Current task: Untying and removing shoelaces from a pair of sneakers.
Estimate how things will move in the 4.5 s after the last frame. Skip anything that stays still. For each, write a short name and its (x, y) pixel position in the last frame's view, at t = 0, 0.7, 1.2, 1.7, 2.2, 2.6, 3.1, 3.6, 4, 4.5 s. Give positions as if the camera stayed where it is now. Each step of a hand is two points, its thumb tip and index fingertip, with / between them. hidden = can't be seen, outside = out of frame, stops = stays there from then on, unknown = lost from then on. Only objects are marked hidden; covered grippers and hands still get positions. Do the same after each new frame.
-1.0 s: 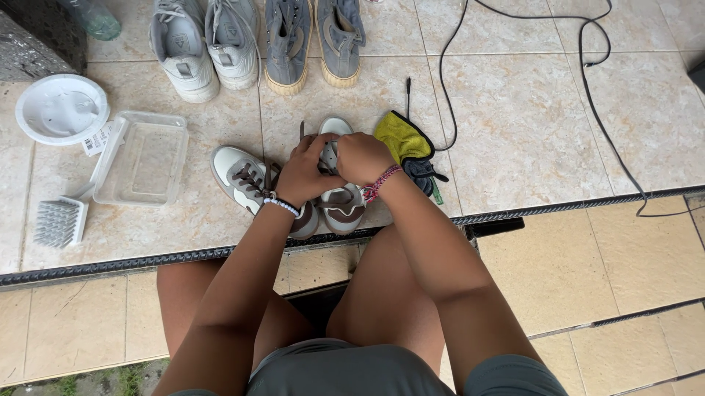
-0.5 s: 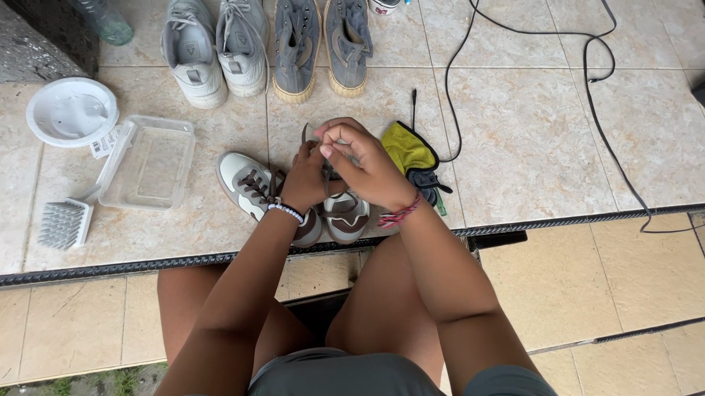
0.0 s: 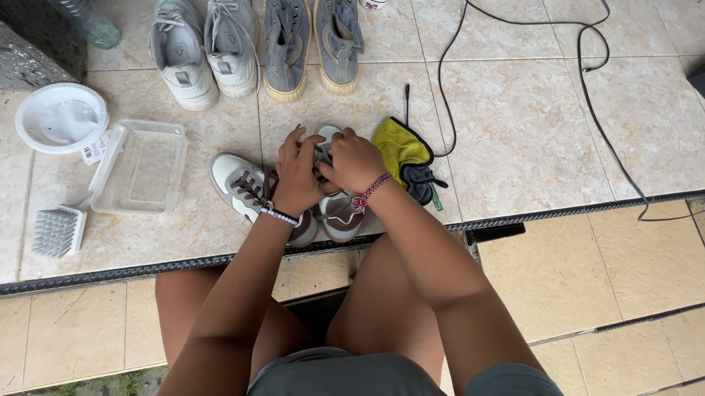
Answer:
brown shoelace: (323, 163) (332, 144) (325, 161) (325, 166) (327, 159) (331, 167) (332, 172) (324, 158) (324, 155) (322, 148)
left hand: (347, 182)/(322, 140) (350, 182)/(328, 145) (346, 177)/(332, 147) (344, 178)/(332, 149) (341, 175)/(330, 151) (343, 175)/(331, 151) (330, 175)/(332, 158) (320, 160)/(315, 155) (316, 157)/(313, 151) (317, 152)/(322, 124)
right hand: (319, 166)/(338, 157) (347, 125)/(329, 133) (330, 162)/(339, 146) (325, 165)/(344, 176) (333, 163)/(339, 157) (339, 172)/(361, 177) (342, 177)/(364, 193) (337, 144)/(336, 159) (334, 140)/(345, 148) (328, 154)/(321, 145)

